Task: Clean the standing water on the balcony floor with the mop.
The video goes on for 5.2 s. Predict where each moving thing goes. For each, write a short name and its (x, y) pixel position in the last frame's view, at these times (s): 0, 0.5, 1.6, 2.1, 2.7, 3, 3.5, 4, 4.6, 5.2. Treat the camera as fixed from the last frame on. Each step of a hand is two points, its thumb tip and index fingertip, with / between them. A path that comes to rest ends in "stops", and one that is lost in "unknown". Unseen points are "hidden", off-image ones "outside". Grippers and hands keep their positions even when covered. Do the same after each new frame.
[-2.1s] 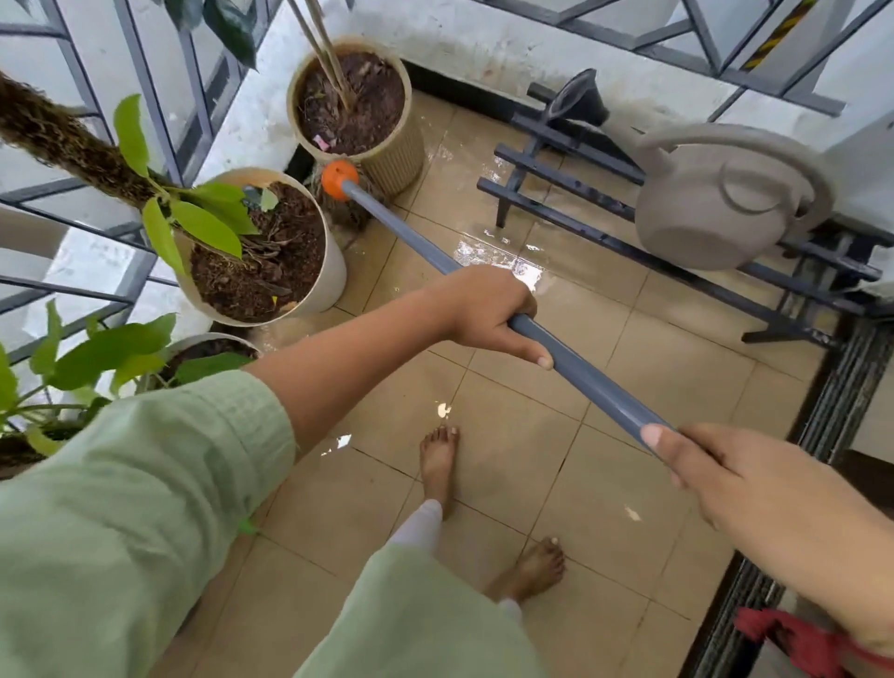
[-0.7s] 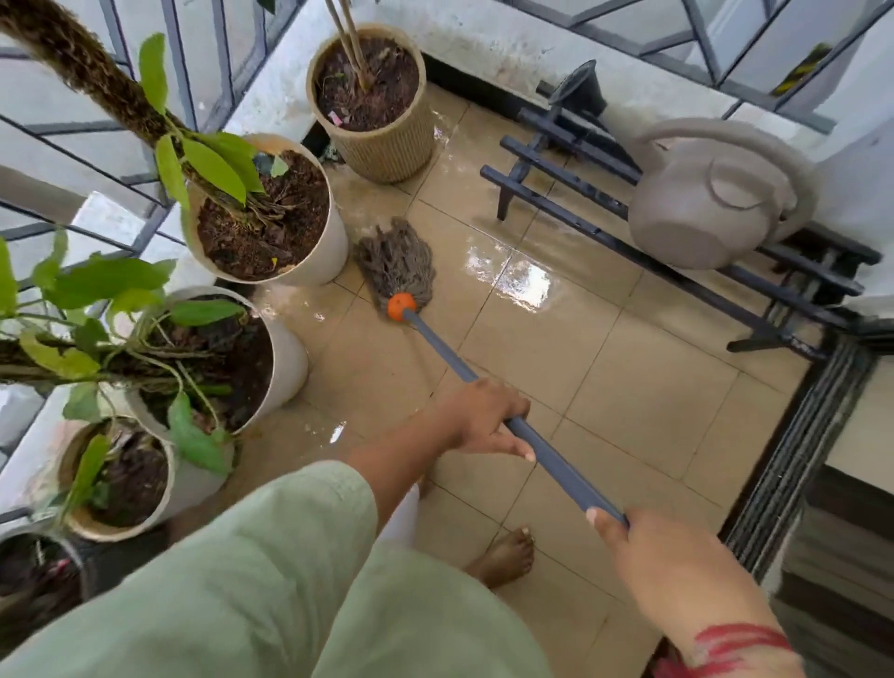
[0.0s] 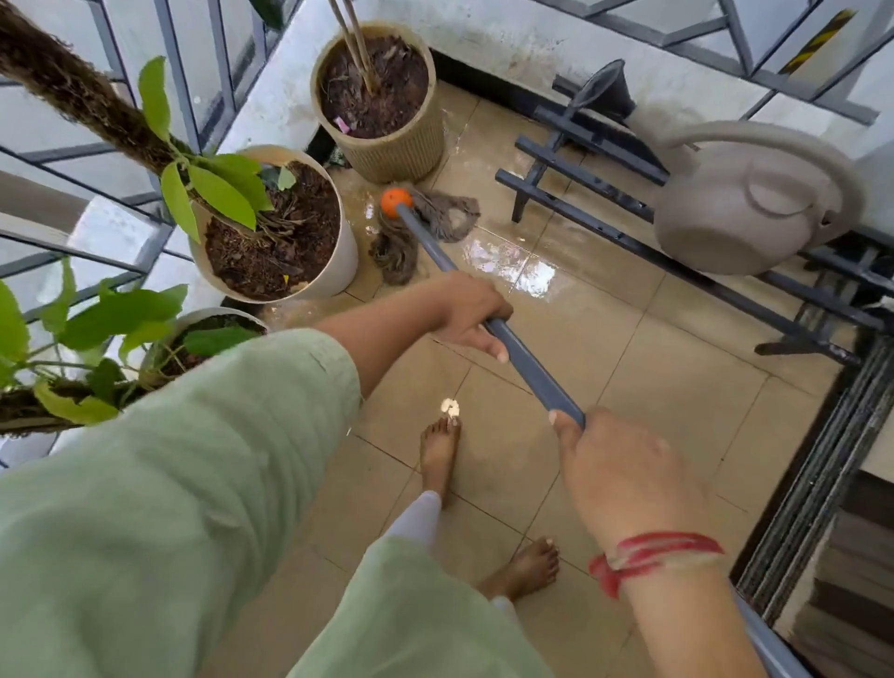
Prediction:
string mop with grey-blue handle and orange collar: (489, 319) (459, 331) (467, 574) (581, 458) (549, 494) (435, 519) (467, 575) (496, 430) (509, 512) (373, 517)
left hand: (510, 361)/(485, 322) (495, 375)/(470, 340) (530, 629)/(477, 546) (637, 487)/(580, 448) (589, 549)/(546, 491) (477, 591)/(452, 511) (534, 644)/(491, 570) (535, 468)/(505, 422) (553, 621)/(540, 536) (414, 568)/(411, 504)
right hand: (559, 391)/(571, 421) (531, 410)/(547, 435) outside (759, 656)/outside (639, 643)/outside (518, 643)/outside outside (572, 532)/(594, 575) outside (449, 622)/(473, 627)

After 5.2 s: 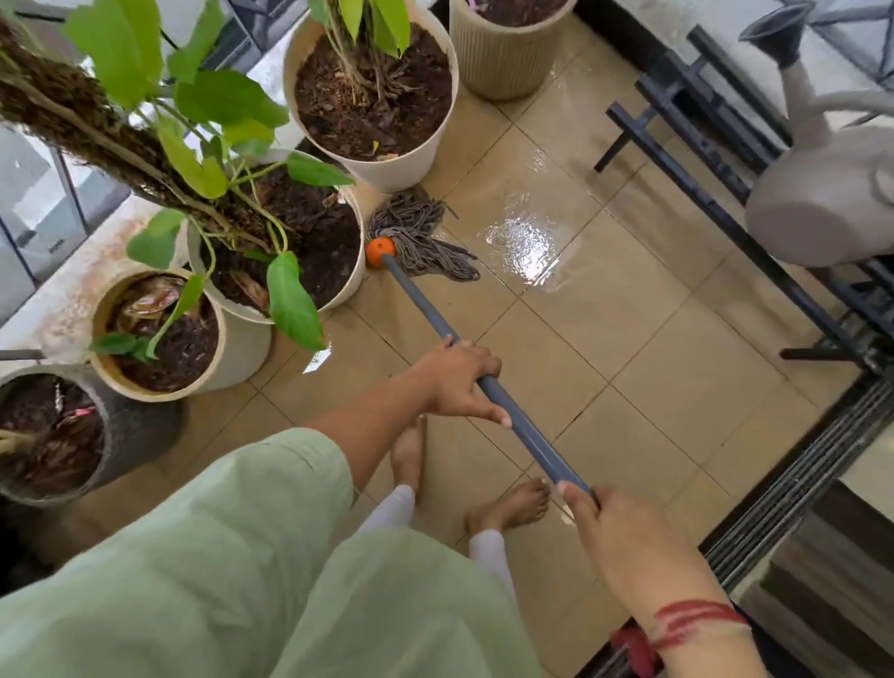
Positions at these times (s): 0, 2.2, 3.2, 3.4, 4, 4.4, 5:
string mop with grey-blue handle and orange collar: (475, 370) outside (864, 638) outside outside outside outside
left hand: (515, 423)/(492, 381) outside (832, 645)/(838, 585) outside/(778, 662) outside/(806, 654) outside outside
right hand: (566, 465)/(569, 484) outside outside outside outside outside outside

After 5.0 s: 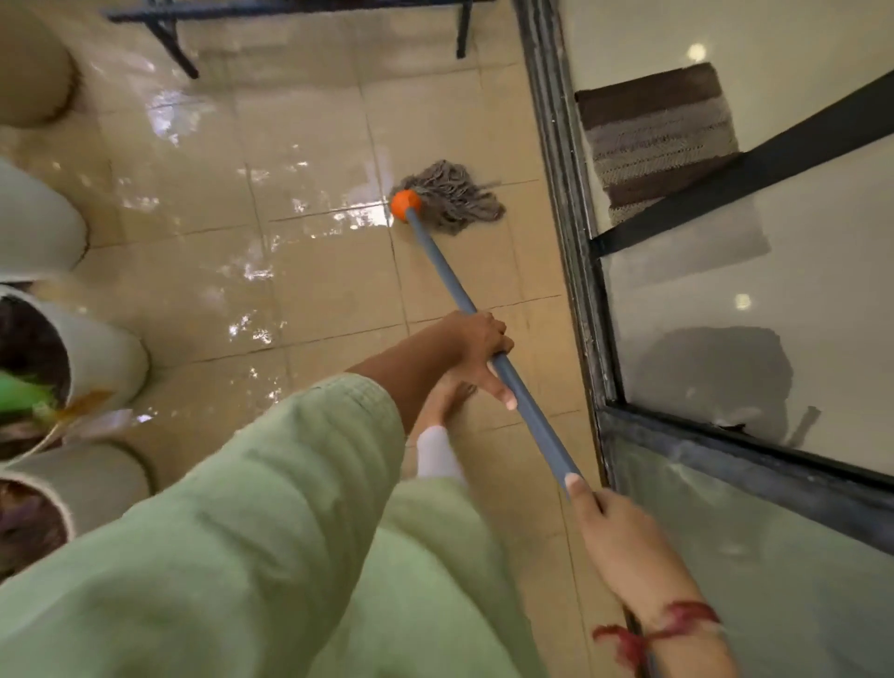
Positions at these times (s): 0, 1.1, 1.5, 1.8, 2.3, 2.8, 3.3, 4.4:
string mop with grey-blue handle and orange collar: (492, 350) (641, 410) (570, 453) (421, 398) (345, 470) (633, 503) (590, 541) (453, 507)
left hand: (514, 403)/(494, 356) (670, 451)/(624, 393) (604, 521)/(579, 454) (460, 435)/(439, 391) (390, 485)/(363, 447) (682, 558)/(624, 494) (625, 609)/(586, 539) (494, 527)/(451, 490)
right hand: (569, 464)/(569, 514) (760, 525)/(776, 548) (657, 592)/(677, 626) (491, 486)/(522, 514) (431, 522)/(463, 513) (754, 639)/(779, 673) outside (550, 573)/(576, 566)

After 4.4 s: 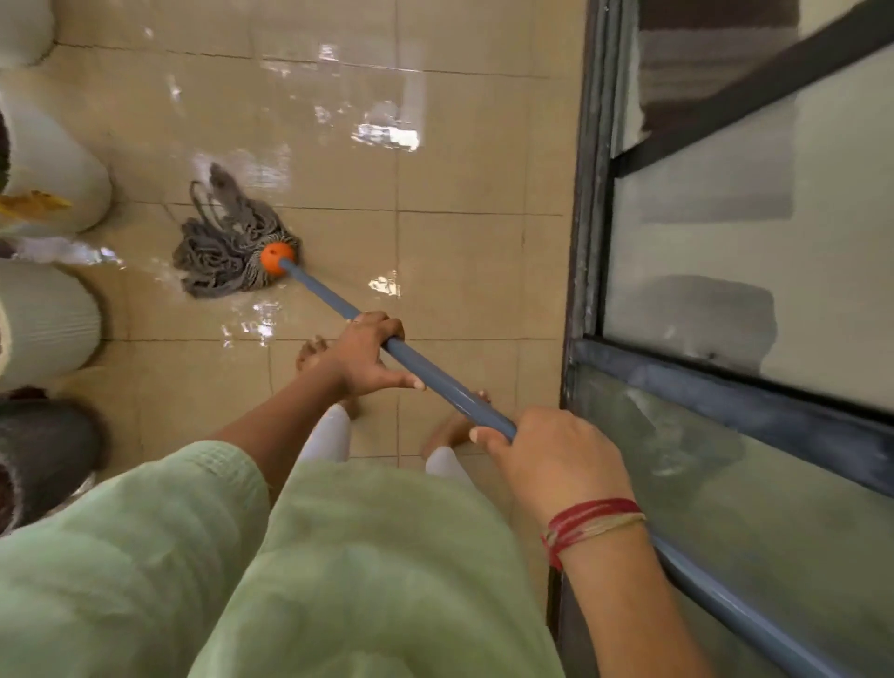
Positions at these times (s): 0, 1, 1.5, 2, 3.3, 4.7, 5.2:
string mop with grey-blue handle and orange collar: (391, 344) (568, 371) (625, 270) (589, 494) (552, 420) (217, 409) (131, 297)
left hand: (430, 375)/(399, 348) (555, 420)/(574, 364) (609, 323)/(625, 264) (591, 607)/(617, 565) (548, 524)/(569, 457) (279, 441)/(290, 410) (164, 310)/(157, 287)
right hand: (473, 407)/(503, 415) (571, 487)/(562, 532) (633, 331)/(613, 368) outside (581, 535)/(574, 592) (268, 482)/(320, 498) (161, 320)/(209, 334)

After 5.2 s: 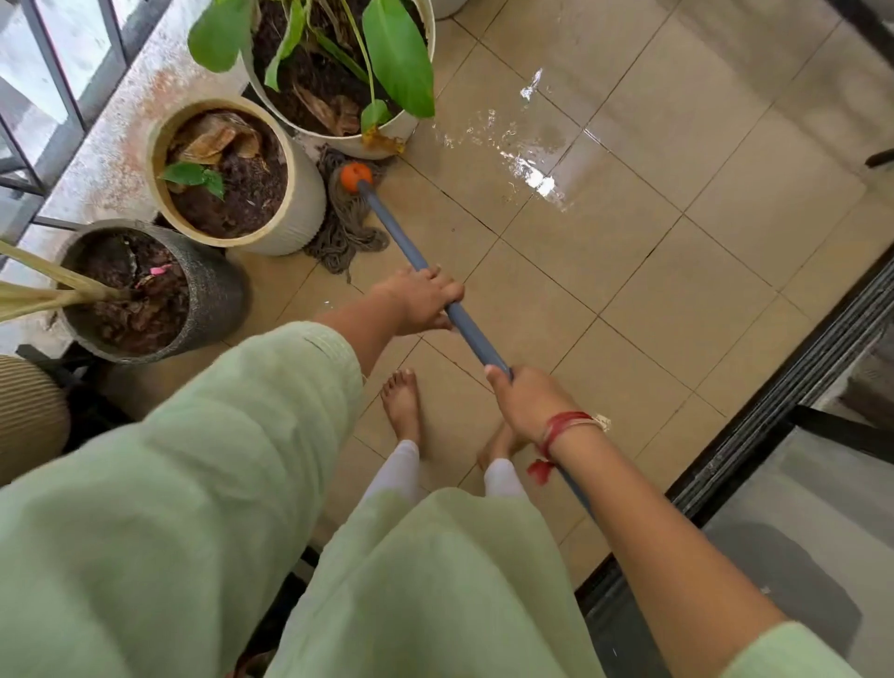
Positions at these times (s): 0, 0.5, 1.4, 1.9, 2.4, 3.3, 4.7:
string mop with grey-blue handle and orange collar: (450, 305) (496, 380) (591, 366) (575, 133) (552, 83) (594, 360) (370, 538)
left hand: (454, 323)/(453, 295) (522, 428)/(521, 393) (593, 416)/(599, 393) (574, 175)/(579, 157) (547, 115)/(544, 94) (591, 383)/(592, 355) (398, 572)/(389, 553)
right hand: (487, 359)/(496, 383) (563, 485)/(567, 511) (672, 474)/(674, 519) (641, 191)/(652, 226) (611, 113)/(617, 142) (641, 439)/(642, 489) (425, 626)/(461, 622)

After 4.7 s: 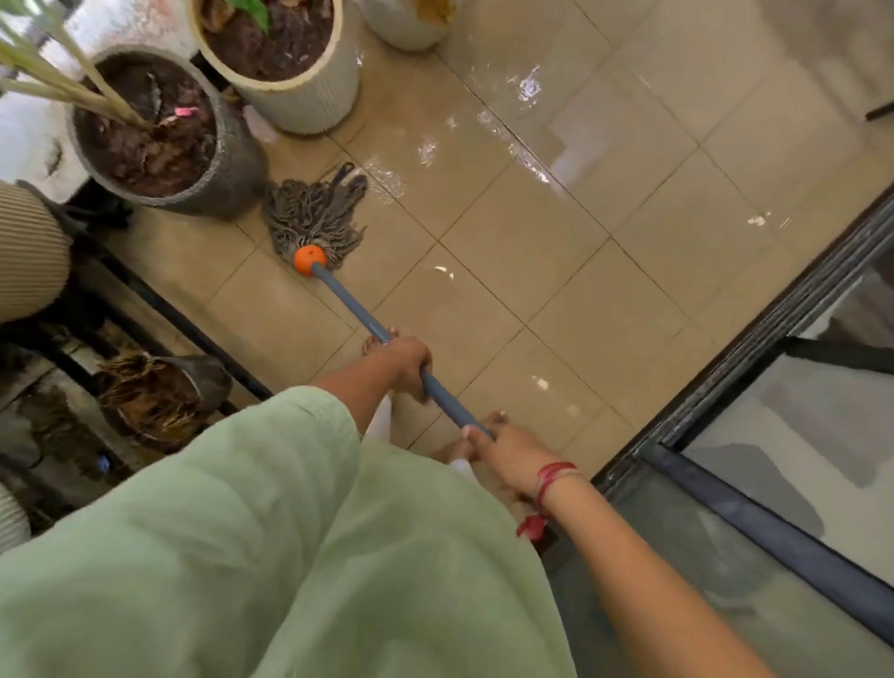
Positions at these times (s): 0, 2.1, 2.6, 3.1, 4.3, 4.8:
string mop with grey-blue handle and orange collar: (402, 358) (554, 494) (435, 381) (553, 510) (427, 375) (468, 393)
left hand: (423, 402)/(416, 382) (549, 511)/(558, 497) (444, 380)/(432, 370) (544, 499)/(546, 492) (440, 392)/(426, 377) (478, 387)/(459, 386)
right hand: (460, 422)/(487, 442) (571, 598)/(563, 644) (467, 435)/(483, 451) (604, 597)/(613, 611) (456, 440)/(461, 466) (515, 449)/(529, 461)

